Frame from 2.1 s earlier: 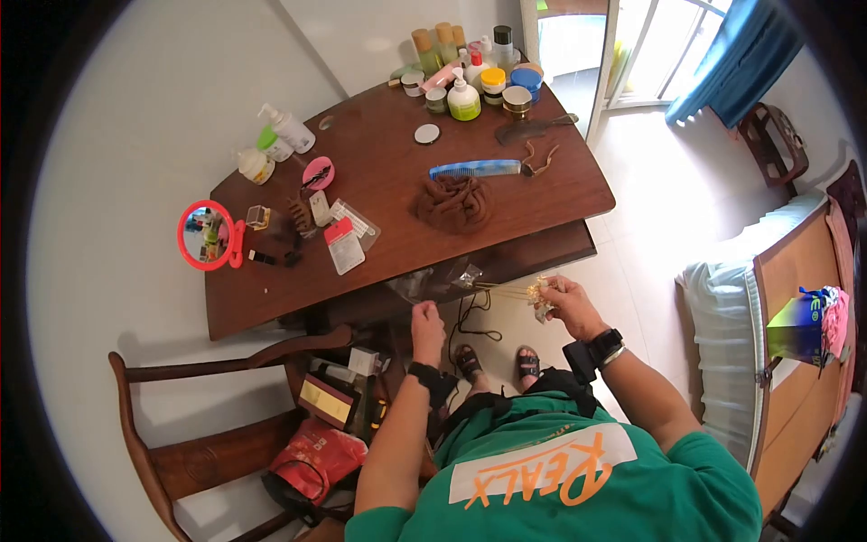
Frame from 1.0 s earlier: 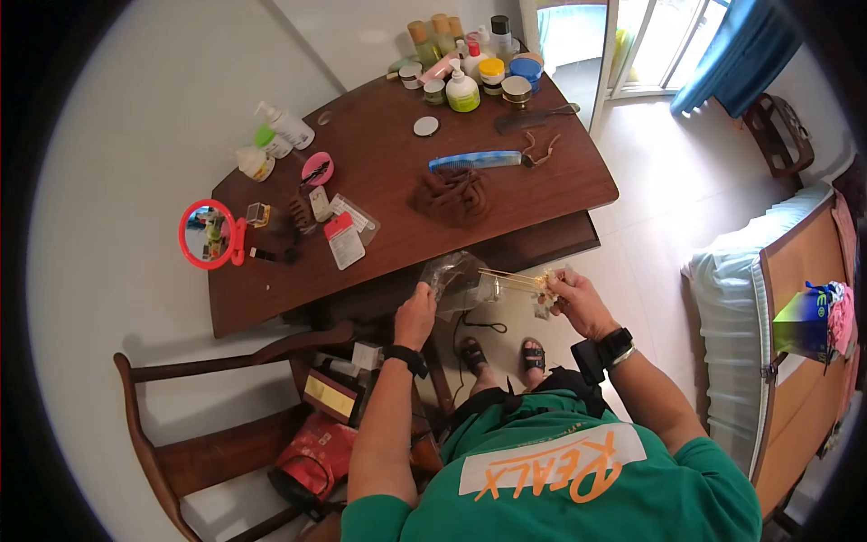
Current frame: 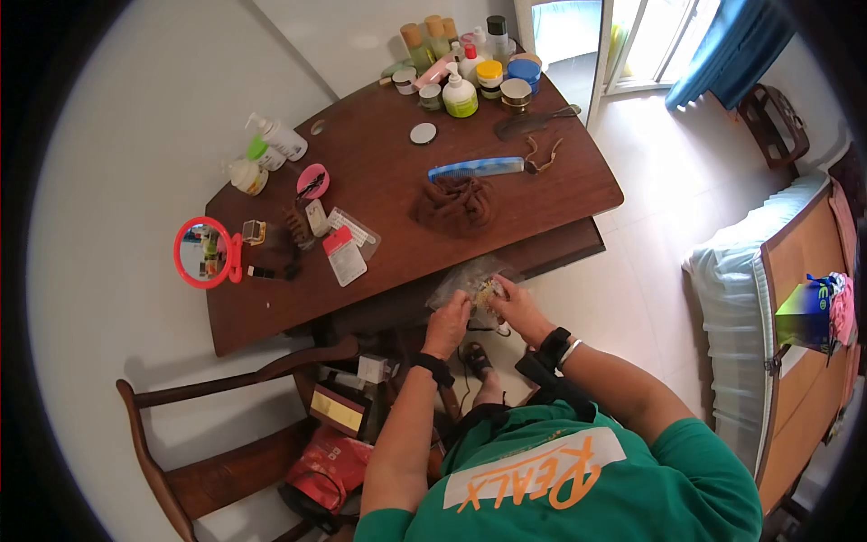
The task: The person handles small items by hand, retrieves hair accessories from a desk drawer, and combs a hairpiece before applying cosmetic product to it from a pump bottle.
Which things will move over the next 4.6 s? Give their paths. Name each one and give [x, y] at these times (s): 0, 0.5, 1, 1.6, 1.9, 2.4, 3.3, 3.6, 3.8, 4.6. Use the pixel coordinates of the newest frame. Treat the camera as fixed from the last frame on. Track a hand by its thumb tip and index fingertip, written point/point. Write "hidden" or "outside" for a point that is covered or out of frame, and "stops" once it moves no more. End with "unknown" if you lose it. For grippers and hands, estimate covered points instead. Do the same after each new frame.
bunch of gold hairpins: [485, 294] [464, 294] [449, 287] stops
clear plastic bag: [470, 285] [443, 284] [438, 283] [436, 283] [434, 284] [434, 285] [441, 287] stops
small gold and pearl ornaments: hidden hidden hidden hidden [423, 317] [438, 312] [433, 337] [437, 333] [436, 341] [437, 313]
left hand: [469, 303]/[464, 302] [447, 304]/[444, 302] [423, 294]/[421, 293] [429, 291]/[427, 290] [412, 298]/[425, 303] [426, 294]/[442, 288] [427, 317]/[435, 318] [435, 312]/[447, 313] [427, 323]/[439, 323] [440, 321]/[441, 301]
right hand: [490, 297]/[491, 287] [473, 280]/[471, 268] [459, 291]/[456, 278] [452, 288]/[457, 273] [467, 296]/[461, 267] [466, 293]/[468, 269] [472, 292]/[473, 285] [480, 292]/[476, 283] [483, 294]/[475, 284] [469, 276]/[468, 272]

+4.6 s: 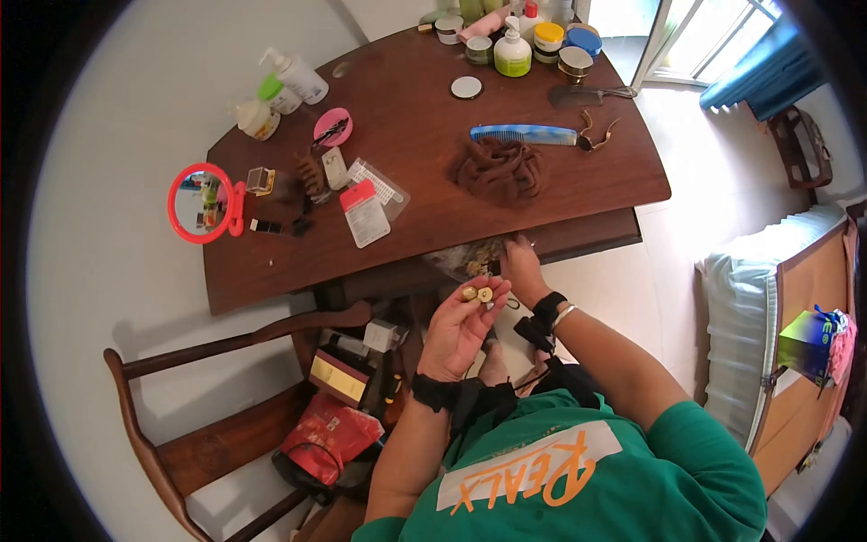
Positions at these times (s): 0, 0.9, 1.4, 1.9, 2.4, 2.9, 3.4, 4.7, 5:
small gold and pearl ornaments: [478, 294] [504, 301] [489, 300] [491, 304] [493, 305] [502, 312] [508, 318] hidden hidden
left hand: [481, 303]/[485, 281] [484, 287]/[506, 275] [473, 291]/[490, 276] [482, 292]/[499, 277] [486, 295]/[500, 281] [483, 300]/[500, 292] [500, 303]/[505, 297] [467, 284]/[473, 286] [471, 282]/[475, 286]
right hand: [503, 250]/[502, 245] [539, 289]/[533, 275] [523, 295]/[518, 280] [506, 317]/[501, 306] [506, 308]/[504, 301] [513, 293]/[506, 298] [520, 301]/[519, 300] [492, 282]/[491, 272] [500, 282]/[501, 275]

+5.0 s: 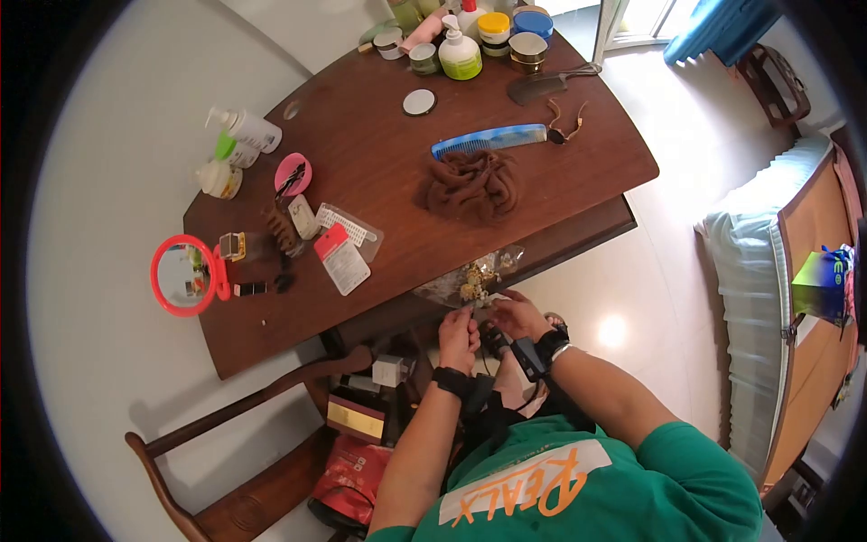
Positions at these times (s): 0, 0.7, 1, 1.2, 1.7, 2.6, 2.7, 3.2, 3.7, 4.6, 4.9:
bunch of gold hairpins: [474, 282] [461, 288] [450, 292] [461, 299] [472, 304] [486, 309] [488, 316] [458, 300] [456, 295] [447, 289] [445, 281]
clear plastic bag: [466, 280] [443, 299] [434, 309] [445, 306] [462, 308] [471, 310] [470, 315] [450, 296] [452, 291] [436, 294] [438, 283]
left hand: [465, 307]/[470, 310] [462, 312]/[469, 320] [458, 317]/[467, 326] [461, 328]/[468, 337] [476, 342]/[480, 354] [481, 345]/[487, 357] [482, 349]/[486, 360] [434, 327]/[438, 334] [434, 320]/[442, 326] [445, 325]/[452, 334] [420, 314]/[430, 318]
right hand: [496, 299]/[496, 290] [476, 284]/[468, 278] [475, 283]/[470, 277] [504, 271]/[501, 267] [500, 281]/[495, 272] [522, 275]/[525, 259] [506, 287]/[509, 277] [494, 288]/[497, 276] [499, 289]/[509, 278] [445, 306]/[444, 314] [432, 302]/[434, 302]

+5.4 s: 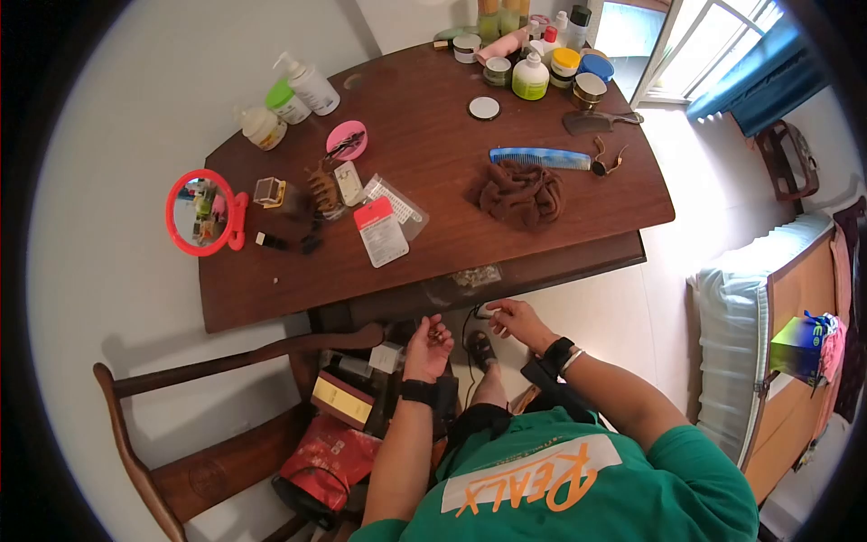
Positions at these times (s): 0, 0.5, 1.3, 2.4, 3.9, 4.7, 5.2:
small gold and pearl ornaments: [435, 335] [447, 309] hidden hidden hidden hidden hidden
brown cloth: [519, 194] [519, 194] [519, 194] [519, 194] [469, 203] [435, 145] [627, 229]
blue comb: [540, 159] [540, 159] [540, 159] [540, 159] [537, 160] [608, 155] [720, 176]
wristwatch with tan strap: [600, 167] [600, 167] [600, 167] [600, 167] [591, 160] [622, 201] [690, 215]
left hand: [426, 319]/[437, 319] [428, 301]/[444, 294] [433, 305]/[427, 303] [428, 299]/[433, 303] [488, 198]/[466, 183] [463, 153]/[437, 134] [633, 258]/[637, 234]
right hand: [497, 313]/[486, 309] [477, 301]/[464, 306] [457, 288]/[447, 284] [455, 293]/[447, 290] [587, 157]/[591, 153] [624, 178]/[629, 173] [705, 198]/[713, 196]

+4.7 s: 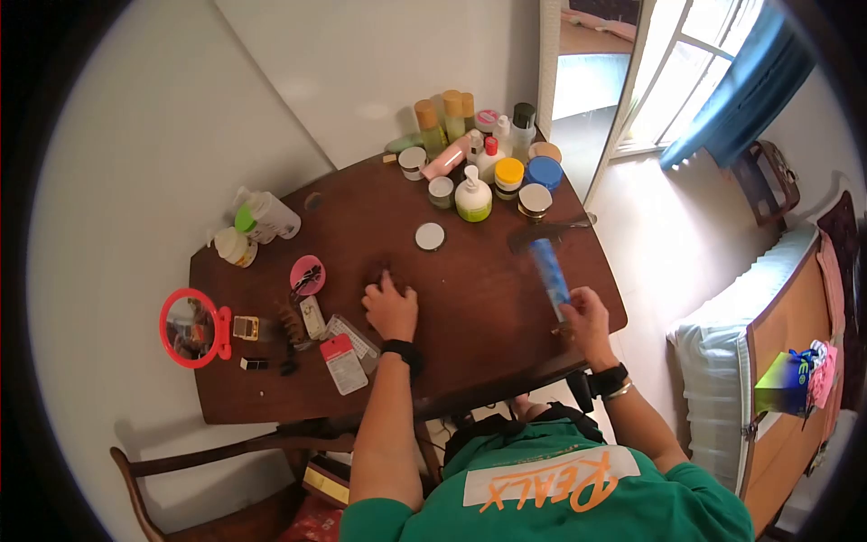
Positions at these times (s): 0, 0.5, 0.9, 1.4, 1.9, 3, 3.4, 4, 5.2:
brown cloth: [385, 282] [571, 348] [472, 361] [383, 344] [368, 346] [405, 301] [525, 284] [542, 333] [402, 377]
blue comb: [551, 276] [653, 322] [623, 353] [567, 333] [580, 322] [621, 335] [656, 327] [659, 329] [430, 313]
wristwatch with tan strap: [562, 329] [613, 367] [575, 399] [537, 388] [551, 376] [583, 377] [615, 366] [619, 371] [479, 345]
long clear packet with white dots: [355, 340] [355, 340] [355, 340] [355, 340] [328, 330] [347, 338] stops
left hand: [409, 292]/[385, 273] [575, 378]/[579, 356] [471, 381]/[465, 356] [391, 375]/[376, 350] [387, 356]/[362, 339] [419, 314]/[400, 295] [542, 306]/[534, 284] [526, 327]/[539, 320] [363, 386]/[384, 375]
right hand: [563, 307]/[568, 302] [629, 352]/[639, 347] [595, 384]/[606, 374] [550, 368]/[560, 363] [566, 356]/[574, 351] [598, 360]/[609, 354] [629, 351]/[640, 347] [633, 354]/[643, 351] [485, 318]/[480, 318]

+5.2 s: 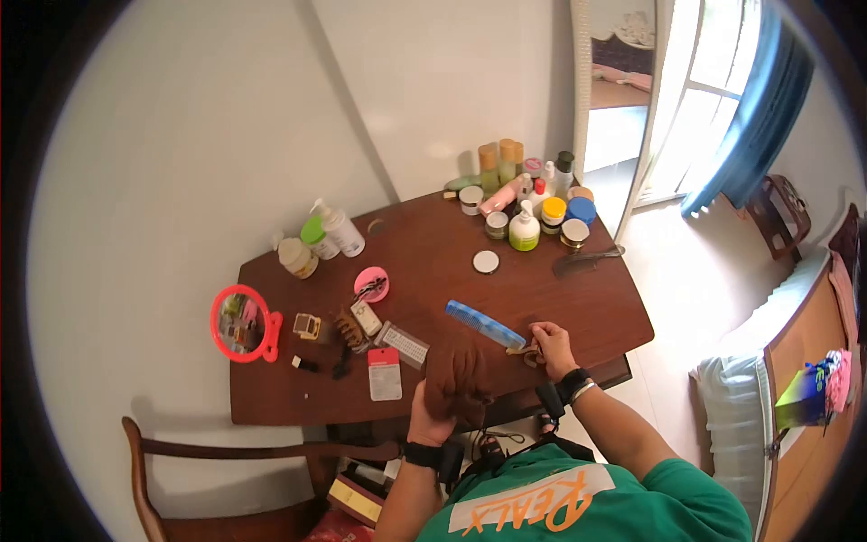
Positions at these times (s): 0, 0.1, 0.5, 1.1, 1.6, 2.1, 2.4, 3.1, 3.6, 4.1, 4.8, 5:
brown cloth: [457, 381] [459, 381] [483, 379] [546, 347] [594, 190] [451, 333] [563, 291] [582, 319] [573, 306] [578, 303] [607, 321] [604, 308]
blue comb: [485, 324] [485, 324] [485, 324] [485, 324] [485, 324] [485, 324] [485, 324] [474, 331] [425, 354] [404, 363] [398, 347] [398, 347]
wristwatch with tan strap: [528, 354] [536, 352] [554, 329] stops
left hand: [426, 379]/[447, 370] [428, 380]/[451, 371] [456, 376]/[480, 371] [533, 355]/[534, 346] [572, 379]/[583, 378] [505, 498]/[514, 489] [573, 380]/[581, 378] [468, 338]/[481, 327] [420, 366]/[434, 353] [402, 368]/[415, 357] [491, 270]/[481, 252] [497, 268]/[492, 255]
right hand: [535, 327]/[530, 328] [543, 326]/[537, 327] [563, 328]/[567, 322] [557, 352]/[551, 327] [592, 206]/[597, 179] [459, 342]/[451, 322] [574, 285]/[561, 270] [597, 314]/[596, 299] [585, 301]/[584, 288] [590, 297]/[588, 285] [631, 317]/[619, 305] [619, 304]/[617, 287]

